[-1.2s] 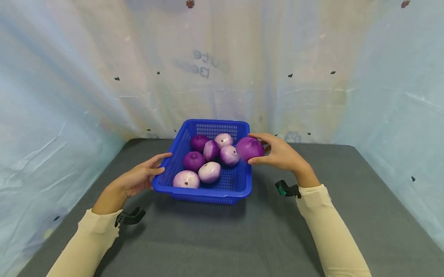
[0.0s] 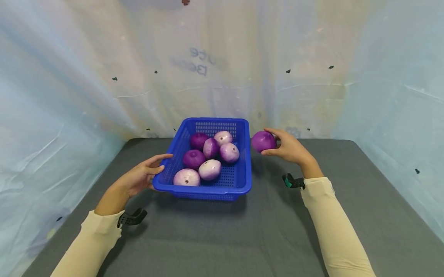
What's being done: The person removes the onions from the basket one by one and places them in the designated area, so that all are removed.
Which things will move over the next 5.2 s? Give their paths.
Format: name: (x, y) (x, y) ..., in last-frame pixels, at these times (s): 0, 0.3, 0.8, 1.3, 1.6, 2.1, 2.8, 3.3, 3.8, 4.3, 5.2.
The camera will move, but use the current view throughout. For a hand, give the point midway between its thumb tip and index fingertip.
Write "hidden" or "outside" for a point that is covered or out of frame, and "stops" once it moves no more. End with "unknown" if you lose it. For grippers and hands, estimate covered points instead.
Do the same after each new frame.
purple onion: (264, 142) (266, 144) (268, 147) (270, 149) (270, 151) stops
right hand: (260, 142) (263, 143) (265, 145) (266, 148) stops

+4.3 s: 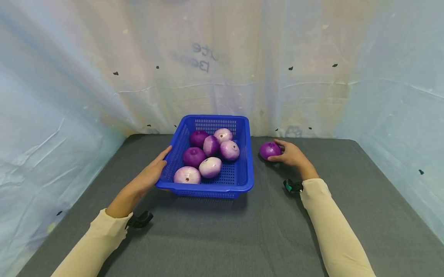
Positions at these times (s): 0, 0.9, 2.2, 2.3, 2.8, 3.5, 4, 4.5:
right hand: (269, 149) (262, 138) (211, 170) (210, 172) (207, 168) (211, 166) (212, 173) (211, 171)

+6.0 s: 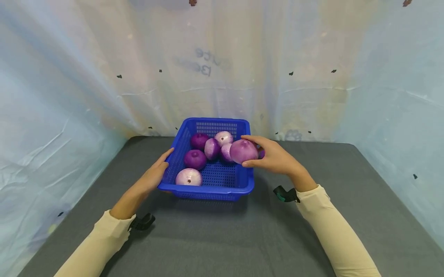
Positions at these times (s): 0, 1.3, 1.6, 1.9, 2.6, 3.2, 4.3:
pinkish-purple and white onion: (243, 152) (269, 141) (278, 140) (287, 140) (299, 142) (299, 146) hidden
right hand: (239, 151) (265, 139) (274, 138) (283, 137) (296, 139) (296, 143) unknown

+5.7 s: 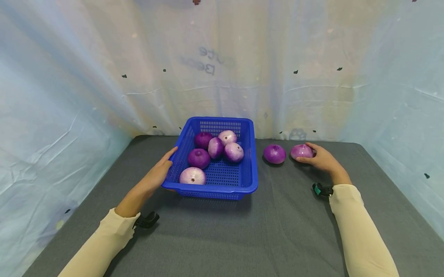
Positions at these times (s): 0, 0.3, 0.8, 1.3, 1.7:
right hand: (300, 151) (302, 146) (296, 138) (259, 135) (234, 144)

